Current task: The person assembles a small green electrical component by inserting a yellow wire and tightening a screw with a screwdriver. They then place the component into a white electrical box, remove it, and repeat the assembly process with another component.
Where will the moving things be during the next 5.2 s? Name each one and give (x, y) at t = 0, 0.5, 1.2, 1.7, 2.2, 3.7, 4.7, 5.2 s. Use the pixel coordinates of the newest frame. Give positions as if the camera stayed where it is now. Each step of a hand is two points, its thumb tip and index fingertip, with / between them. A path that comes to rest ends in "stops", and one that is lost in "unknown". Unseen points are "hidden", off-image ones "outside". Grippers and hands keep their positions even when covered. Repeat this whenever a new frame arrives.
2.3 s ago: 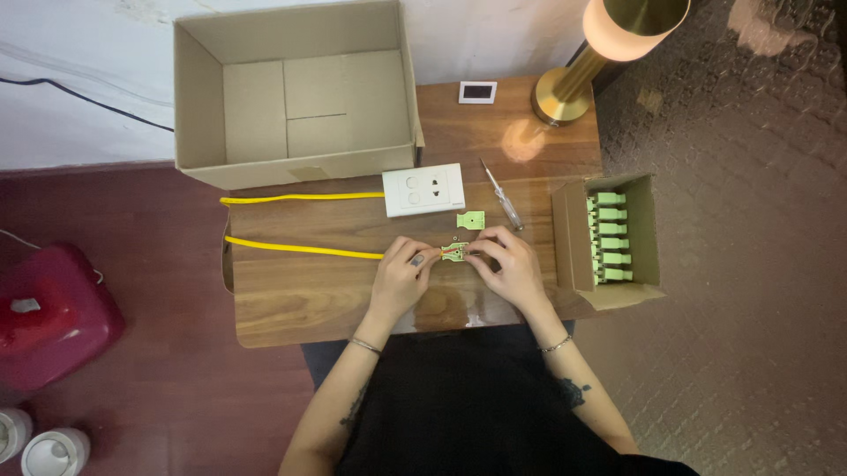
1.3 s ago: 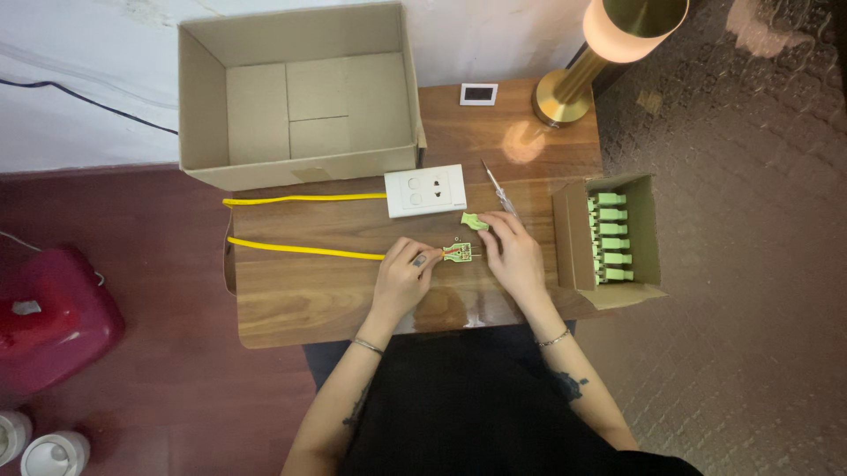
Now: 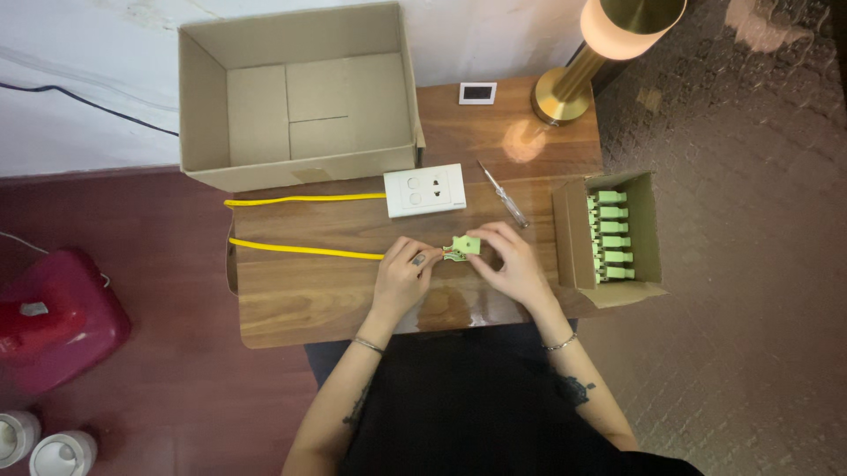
left hand: (436, 252)/(438, 253) (437, 252)/(439, 252) (443, 257)/(439, 252) (456, 261)/(454, 248) (455, 260)/(458, 251) (437, 246)/(451, 242) (442, 237)/(440, 234) (453, 257)/(451, 250)

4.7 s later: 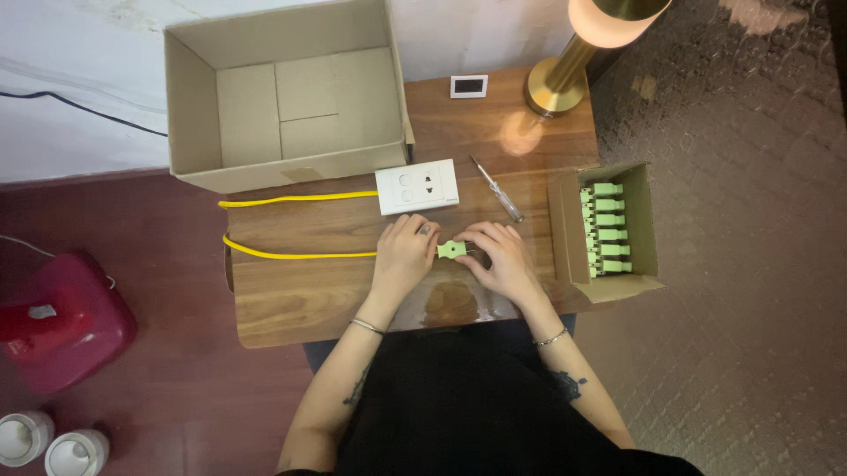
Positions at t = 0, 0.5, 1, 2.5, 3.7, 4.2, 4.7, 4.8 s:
green plug body with prongs: (451, 250) (457, 250) (458, 250) (445, 233) (448, 224) stops
green plug cover: (451, 249) (459, 249) (460, 249) (448, 234) (450, 226) stops
left hand: (435, 233)/(432, 231) (446, 253)/(444, 247) (447, 259)/(445, 249) (440, 247)/(438, 232) (448, 236)/(445, 223) (449, 240)/(449, 226) (444, 234)/(444, 222) (442, 233)/(443, 222)
right hand: (452, 259)/(454, 239) (453, 258)/(454, 239) (452, 257)/(454, 239) (464, 242)/(462, 230) (455, 233)/(457, 230) (453, 232)/(459, 228) (470, 213)/(478, 210) (487, 207)/(492, 203)

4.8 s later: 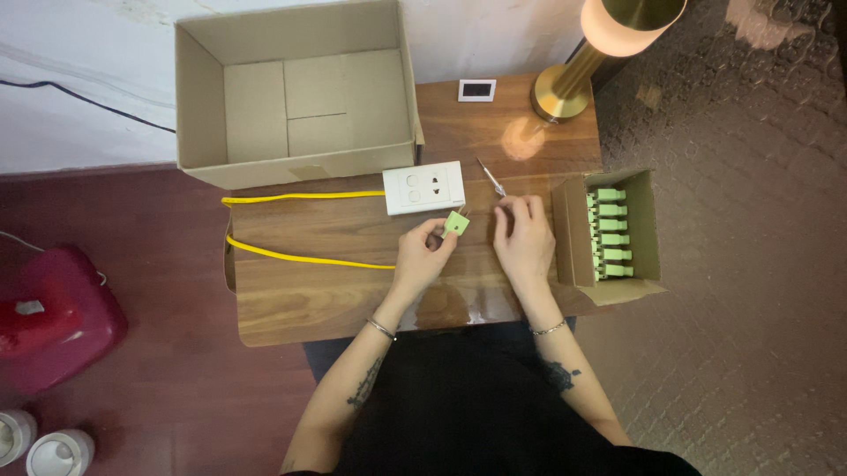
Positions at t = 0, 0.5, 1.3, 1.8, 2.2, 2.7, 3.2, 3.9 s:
clear-handled screwdriver: (500, 192) (499, 199) (485, 246) (484, 246) (486, 239) stops
right hand: (494, 210)/(499, 206) (501, 213)/(510, 209) (493, 259)/(491, 250) (487, 258)/(487, 255) (486, 249)/(498, 244) (494, 246)/(494, 229) (492, 250)/(487, 224) (491, 249)/(489, 223)

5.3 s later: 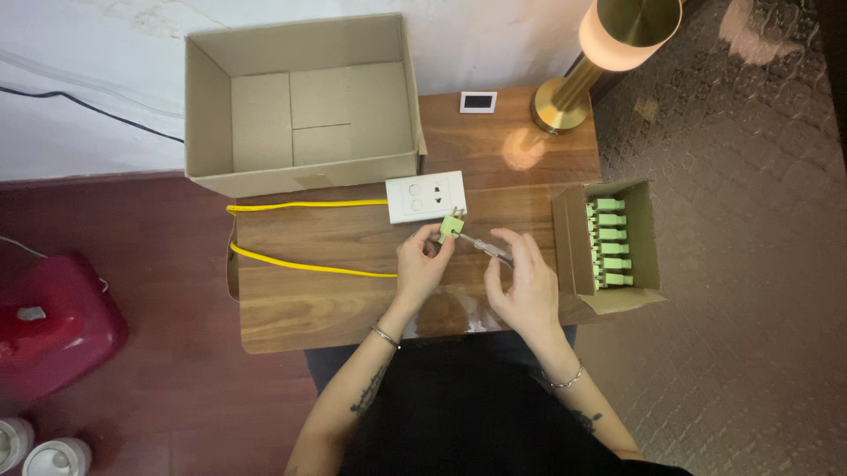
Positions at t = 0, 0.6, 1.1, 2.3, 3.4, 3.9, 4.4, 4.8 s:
right hand: (491, 264)/(489, 234) (487, 256)/(489, 236) (489, 255)/(491, 250) (487, 264)/(487, 255) (486, 265)/(483, 257) (488, 265)/(484, 257) (484, 262)/(482, 257) (481, 255)/(492, 255)

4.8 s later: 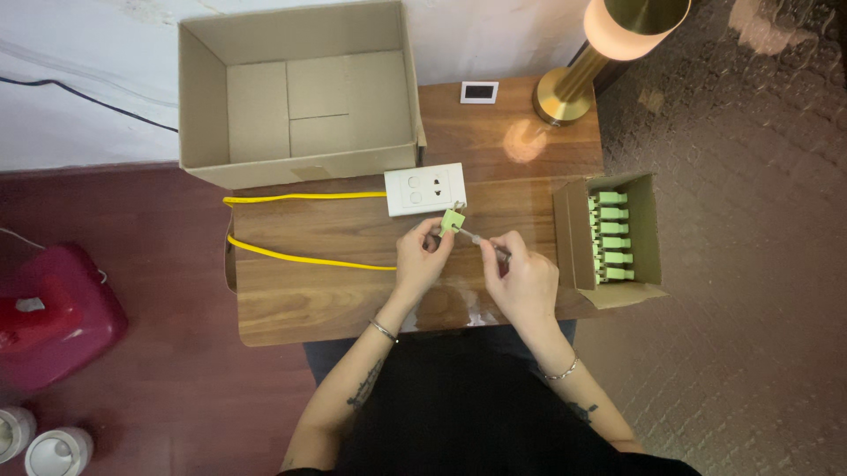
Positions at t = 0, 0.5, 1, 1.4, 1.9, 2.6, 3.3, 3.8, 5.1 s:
green plug body with prongs: (453, 219) (453, 220) (454, 221) (453, 221) (453, 221) (454, 221) (455, 222) (450, 214) (438, 180)
green plug cover: (453, 221) (453, 221) (455, 222) (455, 222) (453, 222) (454, 222) (455, 223) (451, 216) (439, 184)
yellow cable: (316, 260) (316, 260) (317, 261) (317, 261) (317, 260) (315, 261) (315, 261) (316, 248) (318, 210)
clear-handled screwdriver: (482, 242) (483, 240) (484, 240) (485, 239) (492, 238) (506, 205) stops
left hand: (446, 232)/(446, 221) (446, 233)/(446, 222) (447, 234)/(447, 221) (446, 236)/(445, 222) (446, 234)/(445, 222) (449, 234)/(446, 220) (449, 235)/(447, 224) (448, 239)/(448, 237) (423, 198)/(409, 177)
right hand: (481, 248)/(492, 248) (482, 243)/(496, 251) (482, 246)/(486, 244) (482, 240)/(492, 244) (492, 238)/(496, 240) (504, 219)/(512, 218) (477, 232)/(472, 217) (455, 212)/(441, 205) (422, 191)/(428, 169)

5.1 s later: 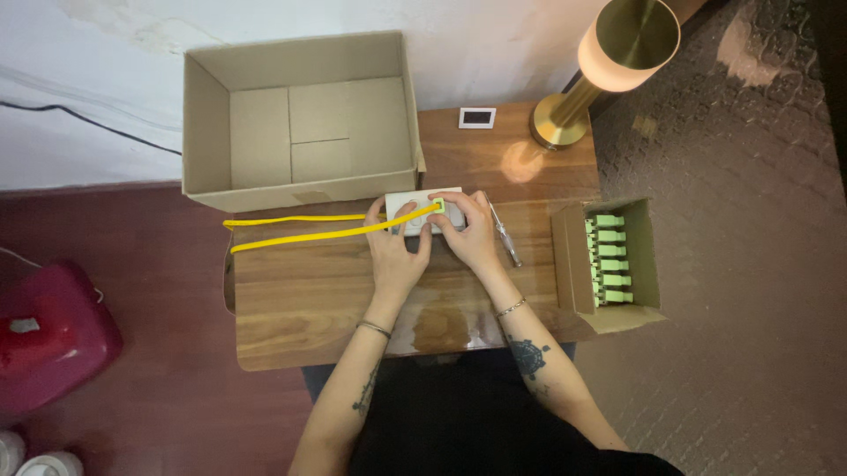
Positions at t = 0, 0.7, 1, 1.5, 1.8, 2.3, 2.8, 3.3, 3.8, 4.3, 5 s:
left hand: (424, 222)/(410, 202) (422, 219)/(410, 205) (409, 215)/(409, 208) stops

